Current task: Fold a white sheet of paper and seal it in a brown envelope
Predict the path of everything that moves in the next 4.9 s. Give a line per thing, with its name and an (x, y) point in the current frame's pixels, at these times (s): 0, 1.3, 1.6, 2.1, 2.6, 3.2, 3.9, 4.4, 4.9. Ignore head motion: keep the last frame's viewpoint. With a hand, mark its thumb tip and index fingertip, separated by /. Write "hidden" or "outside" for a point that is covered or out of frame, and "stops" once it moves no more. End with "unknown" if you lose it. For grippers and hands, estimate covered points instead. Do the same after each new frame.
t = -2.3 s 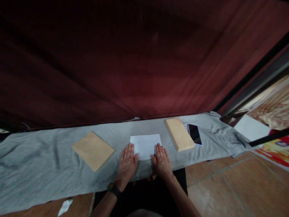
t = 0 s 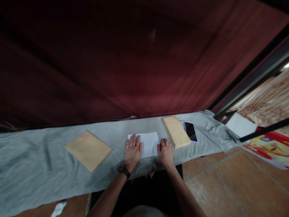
left hand: (141, 145)/(139, 137) (128, 145)/(130, 139) (154, 152)/(156, 145) (137, 143)/(139, 135) (131, 167)/(139, 158) (132, 167)/(140, 159) (133, 168)/(140, 159) (133, 164)/(138, 157) (134, 150)/(134, 151)
right hand: (159, 145)/(161, 140) (154, 165)/(148, 163) (157, 168)/(149, 158) (156, 168)/(149, 158) (154, 166)/(147, 159) (158, 166)/(151, 162) (148, 145)/(146, 138) (159, 161)/(151, 156) (155, 150)/(154, 154)

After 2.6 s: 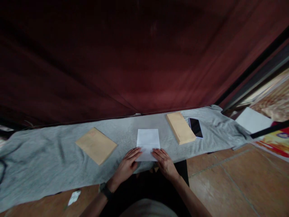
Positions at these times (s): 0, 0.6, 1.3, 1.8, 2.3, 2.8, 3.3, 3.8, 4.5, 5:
folded white sheet of paper: (148, 145) (148, 145) (148, 145) (148, 145) (148, 140) (148, 139) (148, 138) (147, 140) (145, 142) (146, 141)
left hand: (135, 161)/(143, 153) (136, 161)/(144, 154) (137, 162)/(144, 154) (137, 158)/(142, 152) (137, 145)/(138, 147) (138, 141)/(138, 144) (136, 141)/(138, 141) (131, 136)/(137, 136) unknown
right hand: (158, 161)/(151, 154) (162, 161)/(155, 157) (152, 141)/(150, 134) (162, 157)/(155, 152) (158, 146)/(158, 149) (157, 141)/(159, 144) (158, 147)/(155, 144) (150, 152)/(143, 143) (152, 153)/(148, 145) (150, 146)/(148, 139)

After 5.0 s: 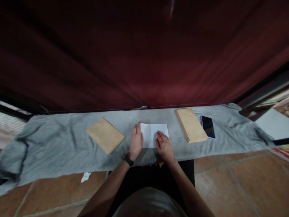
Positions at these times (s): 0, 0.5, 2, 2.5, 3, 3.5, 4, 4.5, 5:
left hand: (141, 134)/(141, 124) (156, 151)/(156, 140) (146, 137)/(145, 128) (142, 137)/(140, 128) (152, 143)/(153, 132) (146, 143)/(144, 133) (140, 144)/(137, 135) (150, 152)/(151, 142) (146, 154)/(141, 143)
right hand: (157, 141)/(156, 134) (162, 140)/(162, 133) (157, 134)/(157, 127) (164, 135)/(165, 129) (155, 138)/(155, 130) (155, 140)/(156, 132) (163, 141)/(167, 133) (152, 149)/(152, 140) (162, 150)/(165, 140)

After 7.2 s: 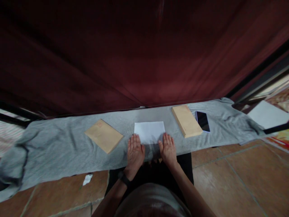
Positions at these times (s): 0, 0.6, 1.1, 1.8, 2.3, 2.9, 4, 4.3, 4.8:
folded white sheet of paper: (150, 133) (150, 133) (150, 133) (150, 133) (150, 133) (150, 133) (154, 128) (151, 132) (150, 132)
left hand: (142, 146)/(139, 135) (145, 140)/(143, 130) (146, 138)/(146, 128) (138, 134)/(135, 126) (146, 130)/(146, 123) (136, 136)/(133, 129) (144, 136)/(144, 131) (139, 137)/(137, 126) (140, 136)/(139, 127)
right hand: (159, 143)/(162, 134) (152, 138)/(155, 130) (154, 134)/(156, 127) (156, 131)/(161, 125) (149, 129)/(150, 123) (158, 129)/(163, 123) (168, 130)/(163, 124) (169, 136)/(170, 131) (150, 147)/(149, 138)

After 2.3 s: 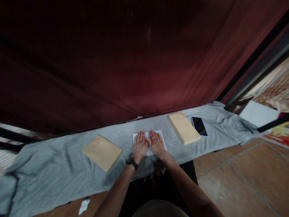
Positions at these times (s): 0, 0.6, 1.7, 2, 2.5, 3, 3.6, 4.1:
folded white sheet of paper: (149, 143) (149, 143) (153, 138) (151, 143) stops
left hand: (145, 141)/(145, 134) (136, 148)/(133, 141) (144, 148)/(144, 143) (139, 149)/(136, 138) (140, 149)/(138, 139) (149, 162)/(149, 151) (143, 165)/(137, 154) (153, 157)/(153, 146)
right hand: (148, 140)/(149, 133) (157, 139)/(161, 132) (167, 139)/(161, 134) (169, 145)/(170, 139) (151, 158)/(149, 149) (151, 160)/(150, 151) (162, 158)/(163, 147) (150, 154)/(149, 145)

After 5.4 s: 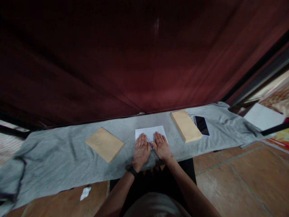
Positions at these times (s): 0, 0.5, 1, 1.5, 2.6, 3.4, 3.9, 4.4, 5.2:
folded white sheet of paper: (150, 138) (150, 138) (150, 138) (150, 138) (150, 138) (154, 132) (148, 145) (149, 149) (148, 144)
left hand: (148, 146)/(146, 136) (142, 145)/(140, 136) (148, 141)/(146, 133) (140, 141)/(137, 134) (138, 142)/(134, 134) (137, 145)/(134, 137) (132, 145)/(133, 138) (137, 166)/(143, 156) (139, 150)/(139, 151)
right hand: (152, 143)/(153, 135) (159, 141)/(162, 134) (151, 139)/(152, 132) (158, 136)/(162, 131) (164, 135)/(167, 130) (166, 130)/(164, 132) (156, 153)/(154, 152) (157, 163)/(150, 159) (158, 148)/(158, 150)

